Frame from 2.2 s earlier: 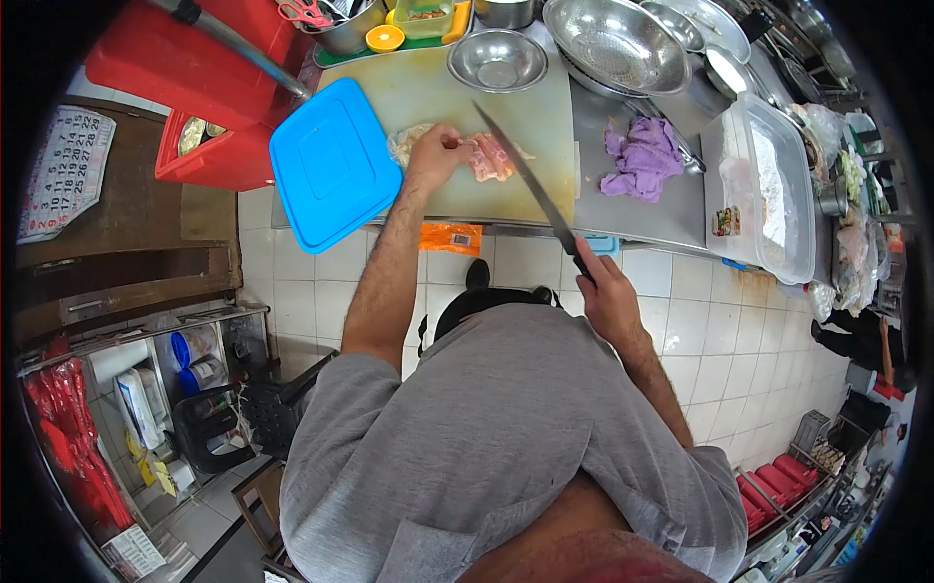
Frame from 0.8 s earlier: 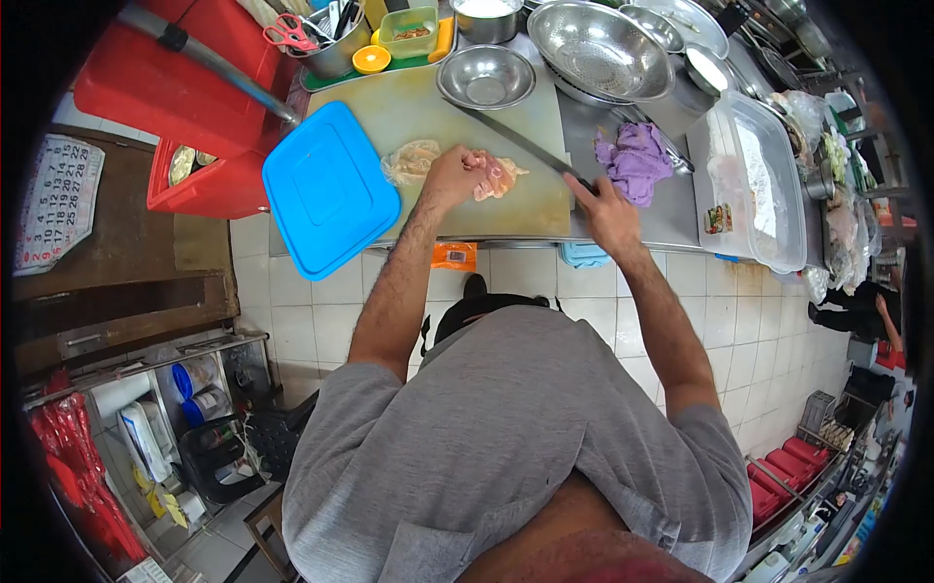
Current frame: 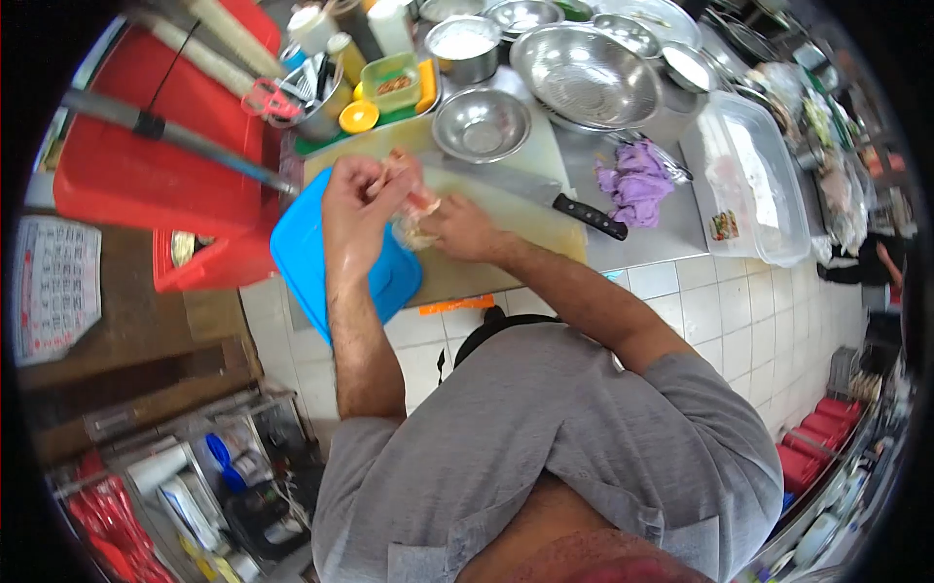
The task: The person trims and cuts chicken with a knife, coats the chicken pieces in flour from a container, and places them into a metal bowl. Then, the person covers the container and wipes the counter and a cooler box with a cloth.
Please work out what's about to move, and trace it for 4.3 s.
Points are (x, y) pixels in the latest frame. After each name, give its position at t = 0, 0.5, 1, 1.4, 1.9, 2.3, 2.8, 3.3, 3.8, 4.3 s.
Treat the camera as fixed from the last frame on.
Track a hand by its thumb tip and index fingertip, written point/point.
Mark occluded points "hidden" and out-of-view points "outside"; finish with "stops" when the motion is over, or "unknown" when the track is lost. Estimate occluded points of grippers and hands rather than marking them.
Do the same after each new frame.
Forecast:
pink chicken piece: (407, 181) (448, 181) (558, 209) (591, 224) (734, 138) (763, 136) (753, 155) (739, 155) hidden hidden
crumpled clear plastic bag: (413, 227) (663, 140) hidden hidden hidden hidden hidden hidden hidden hidden
large steel colander bowl: (585, 77) (585, 77) (604, 65) (554, 58) (584, 68) stops
left hand: (406, 179)/(381, 175) (440, 175)/(418, 168) (548, 205)/(533, 198) (583, 222)/(564, 213) (732, 129)/(722, 108) (767, 127)/(759, 112) (761, 149)/(753, 134) (741, 157)/(742, 146) (729, 148)/(728, 145) (738, 152)/(742, 139)
right hand: (438, 235)/(422, 219) (653, 145)/(646, 153) (660, 73)/(657, 84) (617, 90)/(607, 93) (757, 136)/(754, 122) (810, 210)/(810, 203) stops

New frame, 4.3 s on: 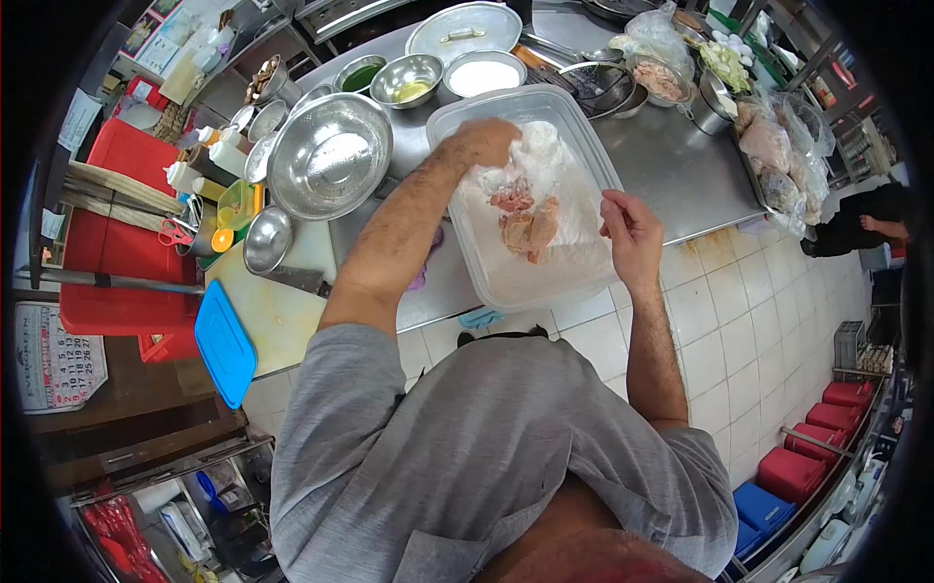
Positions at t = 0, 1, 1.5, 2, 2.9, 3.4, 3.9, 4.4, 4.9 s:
pink chicken piece: hidden hidden hidden hidden (502, 170) (505, 160) (512, 164) (520, 165) (520, 164)
small steel bowl: (267, 239) (267, 239) (256, 240) (468, 50) (652, 187) (645, 184) (649, 175) stops
left hand: (499, 166)/(517, 143) (514, 174)/(513, 169) (515, 173)/(515, 171) (509, 163)/(514, 151) (480, 185)/(481, 179) (493, 166)/(503, 145) (487, 182)/(501, 168) (508, 163)/(514, 151) (508, 164)/(509, 156)
right hand: (606, 205)/(604, 197) (283, 252)/(283, 251) (268, 255)/(267, 254) (511, 91)/(512, 78) (656, 228)/(652, 221) (637, 217)/(659, 192) (634, 205)/(649, 187) stops

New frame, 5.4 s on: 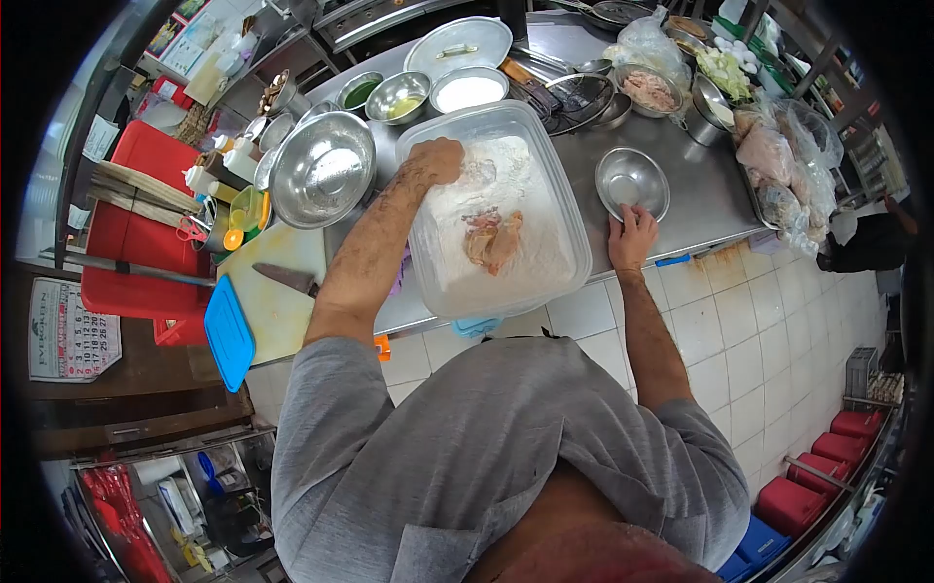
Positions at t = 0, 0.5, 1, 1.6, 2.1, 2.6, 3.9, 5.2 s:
pink chicken piece: (471, 172) (489, 158) (483, 179) (478, 167) (486, 163) (486, 167) (629, 210) (629, 210)
small steel bowl: (632, 184) (635, 185) (616, 200) (609, 201) (607, 197) (616, 186) (643, 201) (615, 204)
small pink chicken piece: (482, 220) (482, 220) (482, 220) (482, 220) (482, 220) (482, 220) (482, 218) (500, 208)
left hand: (446, 173)/(452, 164) (478, 167)/(482, 163) (471, 189)/(469, 170) (462, 158)/(465, 146) (475, 180)/(475, 160) (465, 171)/(463, 161) (470, 211)/(470, 193) (514, 199)/(502, 180)
right hand: (613, 219)/(622, 205) (615, 220)/(622, 208) (610, 239)/(610, 229) (607, 240)/(616, 232) (607, 238)/(615, 230) (619, 233)/(628, 222) (644, 244)/(654, 235) (617, 241)/(626, 234)

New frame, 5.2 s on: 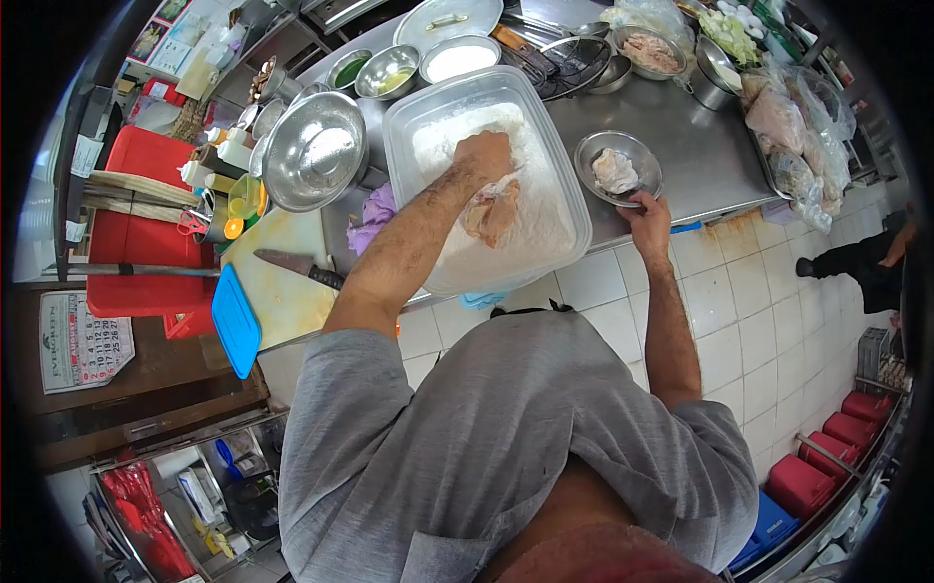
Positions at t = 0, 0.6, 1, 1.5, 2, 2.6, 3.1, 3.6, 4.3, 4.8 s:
pink chicken piece: (614, 171) (614, 171) (614, 171) (614, 171) (614, 171) (614, 171) (614, 171) (614, 171) (548, 151) (447, 194)
small steel bowl: (617, 169) (618, 167) (617, 167) (616, 166) (615, 167) (618, 171) (618, 174) (618, 172) (605, 142) (527, 173)
small pink chicken piece: (496, 178) (485, 171) (478, 172) (477, 164) (494, 164) (484, 146) (492, 155) (489, 150) (527, 92) (538, 177)
left hand: (510, 167)/(497, 148) (473, 184)/(470, 168) (456, 183)/(447, 175) (463, 163)/(458, 139) (483, 183)/(481, 160) (472, 149)/(478, 132) (485, 167)/(492, 141) (477, 169)/(488, 150) (514, 101)/(539, 61) (460, 132)/(477, 104)
right hand: (621, 208)/(631, 201) (621, 208)/(631, 201) (622, 208)/(631, 200) (620, 209)/(629, 202) (619, 208)/(628, 201) (621, 212)/(631, 205) (622, 214)/(631, 207) (623, 214)/(633, 205) (612, 213)/(628, 198) (539, 235)/(553, 220)

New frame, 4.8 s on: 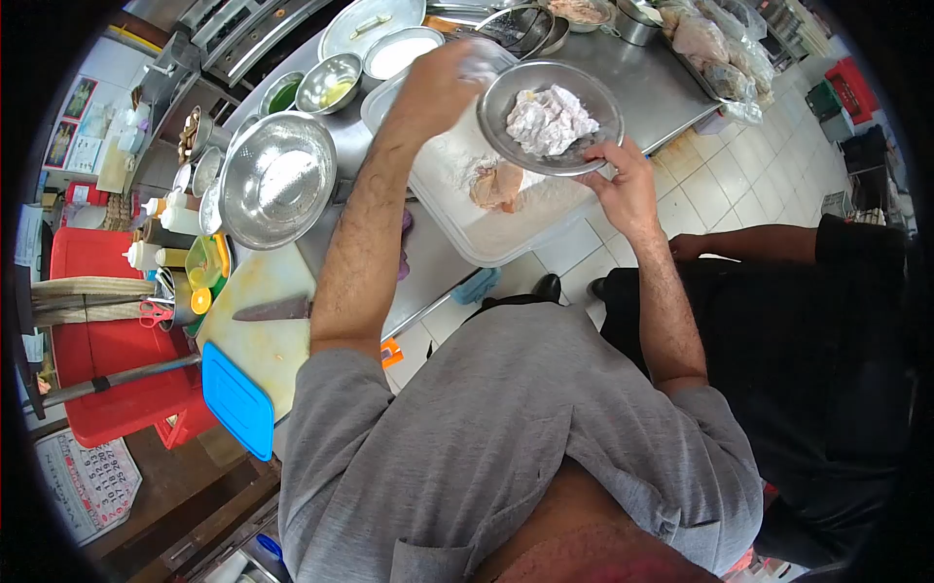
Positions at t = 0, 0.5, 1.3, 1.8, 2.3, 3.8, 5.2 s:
pink chicken piece: (537, 122) (558, 106) (578, 107) (571, 111) (567, 113) (554, 110) (517, 120)
small steel bowl: (550, 118) (576, 104) (596, 110) (590, 114) (586, 117) (572, 112) (531, 123)
small pink chicken piece: (560, 120) (584, 106) (605, 112) (598, 117) (595, 119) (581, 116) (541, 126)
large pale chicken piece: (496, 185) (483, 185) (466, 165) (475, 156) (479, 161) (482, 156) (451, 96)
left hand: (482, 88)/(492, 59) (498, 175)/(495, 168) (455, 146)/(489, 125) (459, 141)/(479, 114) (460, 161)/(483, 138) (457, 153)/(468, 148) (435, 110)/(444, 92)
right hand: (577, 173)/(588, 154) (602, 161)/(613, 141) (611, 169)/(624, 155) (605, 172)/(617, 158) (606, 174)/(615, 159) (596, 169)/(606, 151) (558, 177)/(565, 157)

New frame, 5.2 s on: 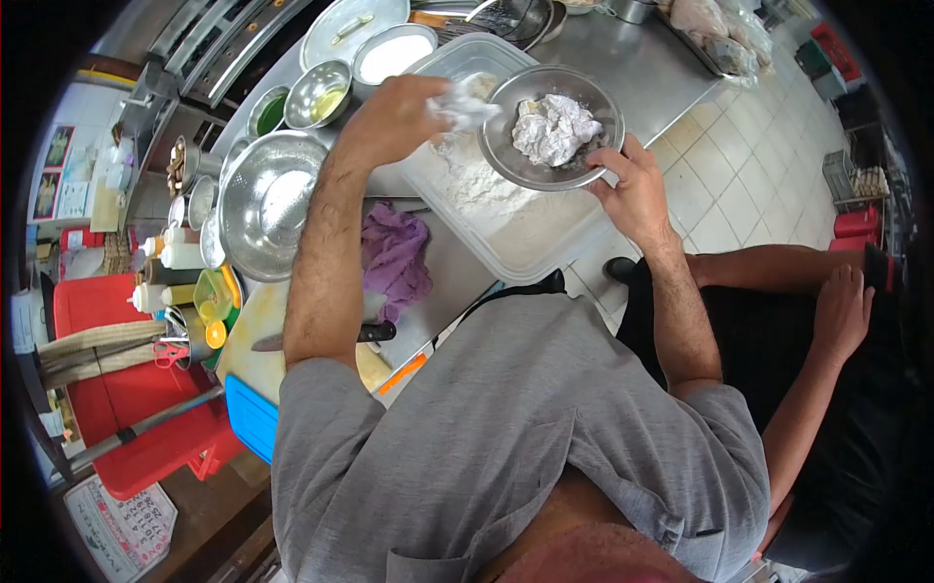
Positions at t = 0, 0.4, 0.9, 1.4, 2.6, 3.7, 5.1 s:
pink chicken piece: (537, 127) (525, 122) (530, 119) (529, 117) (533, 115) (547, 106) hidden
small steel bowl: (552, 128) (544, 122) (551, 119) (551, 116) (556, 113) (572, 107) (549, 215)
small pink chicken piece: (563, 131) (555, 124) (559, 119) (558, 117) (562, 116) (579, 111) hidden
large pale chicken piece: (464, 106) (443, 92) (462, 146) (468, 166) (483, 170) (487, 155) (533, 199)
left hand: (449, 124)/(455, 102) (449, 100)/(449, 86) (459, 154)/(464, 137) (458, 158)/(467, 142) (460, 185)/(463, 163) (465, 167)/(474, 145) (510, 204)/(508, 178)
right hand: (585, 184)/(591, 164) (577, 177)/(585, 157) (583, 175)/(590, 155) (581, 172)/(588, 153) (580, 170)/(592, 153) (596, 167)/(609, 150) (551, 279)/(573, 258)

